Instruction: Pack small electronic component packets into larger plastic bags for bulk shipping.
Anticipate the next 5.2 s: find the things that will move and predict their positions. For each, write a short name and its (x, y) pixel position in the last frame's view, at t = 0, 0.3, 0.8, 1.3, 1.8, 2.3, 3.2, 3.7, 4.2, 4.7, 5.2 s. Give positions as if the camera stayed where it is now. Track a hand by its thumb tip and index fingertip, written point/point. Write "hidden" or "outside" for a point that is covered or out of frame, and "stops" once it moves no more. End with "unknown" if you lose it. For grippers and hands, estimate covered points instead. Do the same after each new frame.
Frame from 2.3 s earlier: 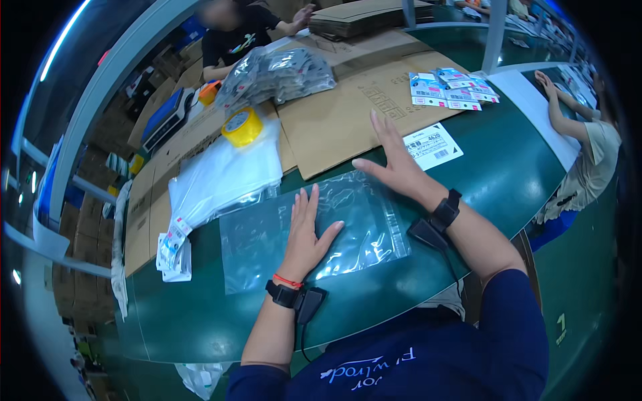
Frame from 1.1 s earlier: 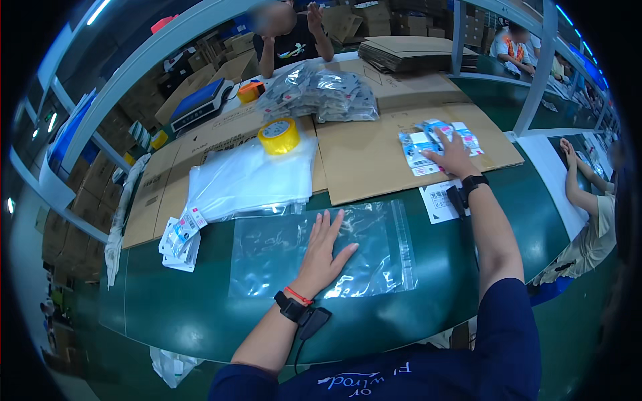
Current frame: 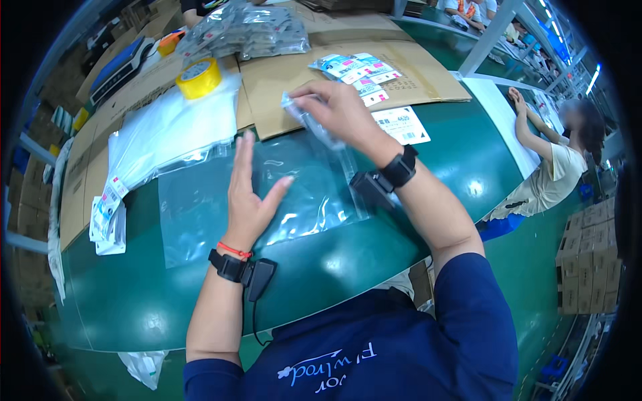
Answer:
USB charger packet: (316, 122) (240, 169) (269, 168) (278, 176) (248, 160) (282, 208) (303, 144) (271, 219) (277, 215) (277, 215) (268, 214)
USB charger packet: (363, 88) (363, 88) (318, 83) (312, 97) (296, 90) (272, 161) (316, 120) (256, 173) (257, 169) (256, 169) (243, 169)
USB charger packet: (339, 68) (339, 68) (339, 68) (339, 68) (339, 68) (339, 68) (339, 68) (339, 68) (339, 68) (326, 90) (253, 162)
left hand: (286, 179)/(253, 135) (242, 170)/(227, 149) (250, 166)/(252, 162) (256, 170)/(260, 165) (218, 156)/(236, 145) (246, 169)/(269, 162) (284, 166)/(271, 142) (235, 160)/(253, 147) (236, 160)/(245, 142) (237, 157)/(247, 140) (217, 150)/(244, 138)
right hand: (301, 101)/(297, 96) (242, 135)/(231, 115) (329, 104)/(327, 77) (294, 115)/(298, 89) (283, 107)/(292, 89) (289, 207)/(266, 176) (319, 145)/(308, 130) (295, 202)/(260, 179) (335, 124)/(343, 91) (316, 99)/(336, 76) (308, 173)/(281, 147)

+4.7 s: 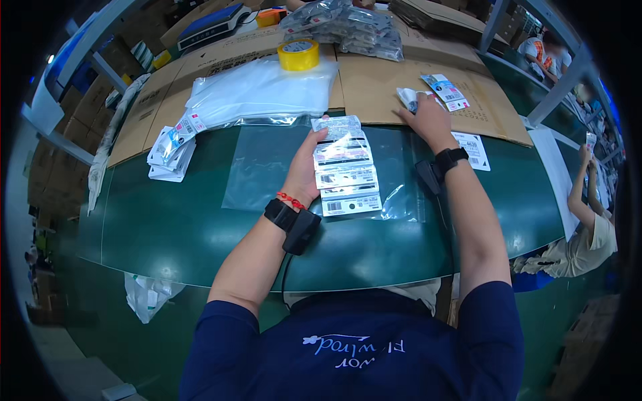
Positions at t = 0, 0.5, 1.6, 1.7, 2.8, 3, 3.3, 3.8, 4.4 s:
clear plastic bag: (326, 172) (326, 172) (326, 172) (326, 172) (319, 181) (324, 184) (337, 190) (353, 197) (356, 182)
USB charger packet: (341, 145) (334, 139) (397, 118) (413, 130) hidden hidden hidden hidden hidden
USB charger packet: (412, 100) (362, 127) (408, 160) (426, 166) (415, 208) (410, 213) (399, 223) (375, 199) (388, 182)
left hand: (325, 131)/(335, 121) (310, 119)/(335, 118) (370, 170)/(363, 137) (371, 192)/(369, 155) (386, 179)/(382, 177) (390, 181)/(388, 177) (401, 200)/(402, 195) (420, 250)/(425, 237) (414, 261)/(414, 259)
right hand: (401, 107)/(421, 92) (386, 161)/(373, 130) (414, 146)/(406, 137) (429, 152)/(423, 145) (407, 198)/(400, 188) (399, 202)/(389, 189) (387, 197)/(382, 185) (371, 196)/(366, 190) (387, 169)/(377, 162)

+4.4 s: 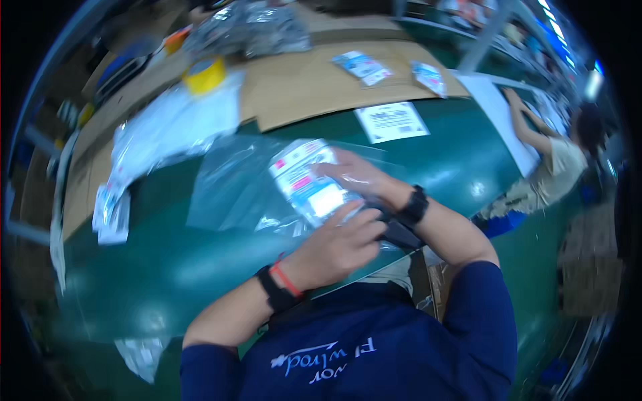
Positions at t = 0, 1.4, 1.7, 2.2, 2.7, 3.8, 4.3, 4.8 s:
clear plastic bag: (286, 188) (263, 233) (285, 218) (294, 207) stops
USB charger packet: (313, 182) (212, 225) (214, 216) stops
USB charger packet: (362, 67) (362, 67) (362, 67) (362, 67) (317, 84) (327, 180) (323, 175) (319, 167)
USB charger packet: (428, 78) (428, 78) (428, 78) (428, 78) (428, 78) (430, 80) (366, 87) (353, 89)
left hand: (366, 254)/(365, 251) (393, 283)/(387, 270) (310, 175)/(287, 141) (346, 210)/(335, 167) (346, 207)/(340, 168) (319, 180)/(331, 175) (318, 179)/(326, 167) (314, 173)/(310, 154)
right hand: (311, 167)/(301, 162) (269, 210)/(263, 191) (328, 197)/(314, 171) (384, 77)/(381, 67) (341, 97)/(339, 87) (402, 88)/(414, 78) (373, 103)/(371, 87) (359, 102)/(355, 87)

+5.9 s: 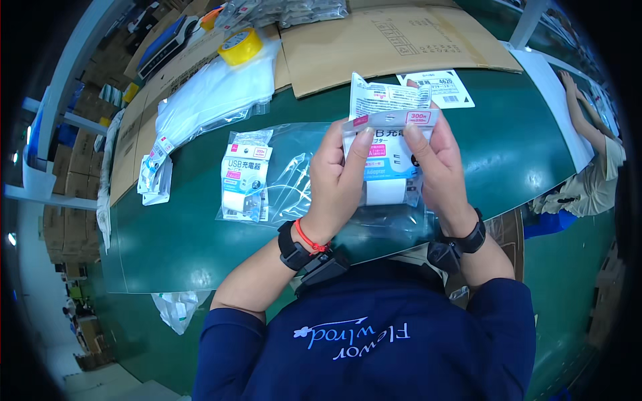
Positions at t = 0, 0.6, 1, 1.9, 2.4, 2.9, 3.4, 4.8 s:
clear plastic bag: (321, 178) (330, 174) (334, 177) (316, 187) (300, 189) (306, 187) (306, 184) (314, 188)
USB charger packet: (389, 158) (449, 152) (434, 203) (299, 173) (302, 166) (282, 149) (278, 157) (281, 163)
USB charger packet: (389, 97) (425, 155) hidden hidden hidden hidden hidden hidden
left hand: (371, 135)/(375, 123) (401, 176)/(388, 174) (393, 180)/(390, 176) (427, 256)/(428, 247) (414, 265)/(418, 248) (423, 286)/(417, 280) (420, 277)/(414, 271) (421, 281)/(415, 275)
right hand: (408, 128)/(407, 90) (466, 122)/(455, 108) (427, 181)/(415, 155) (297, 149)/(295, 140) (321, 154)/(319, 161) (301, 142)/(300, 147) (305, 174)/(305, 175) (310, 177)/(314, 187)

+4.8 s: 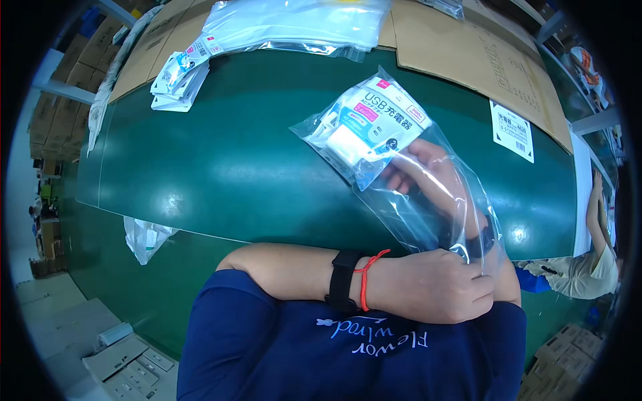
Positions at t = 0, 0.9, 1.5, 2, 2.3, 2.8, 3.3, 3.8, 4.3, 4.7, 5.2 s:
clear plastic bag: (401, 170) (403, 171) (401, 171) (364, 148) (382, 142) (376, 148) stops
USB charger packet: (369, 125) (369, 124) (360, 115) (324, 88) (319, 96) stops
left hand: (468, 300)/(468, 295) (466, 307)/(467, 301) (471, 249)/(487, 227) (349, 120)/(355, 81) (409, 162)/(413, 102) (426, 193)/(436, 137) (422, 203)/(443, 167) (417, 198)/(439, 171) stops
right hand: (395, 155)/(388, 165) (412, 140)/(393, 150) (417, 135)/(403, 125) (397, 136)/(389, 107) (408, 132)/(396, 109) (423, 148)/(410, 122) (426, 151)/(411, 136) stops

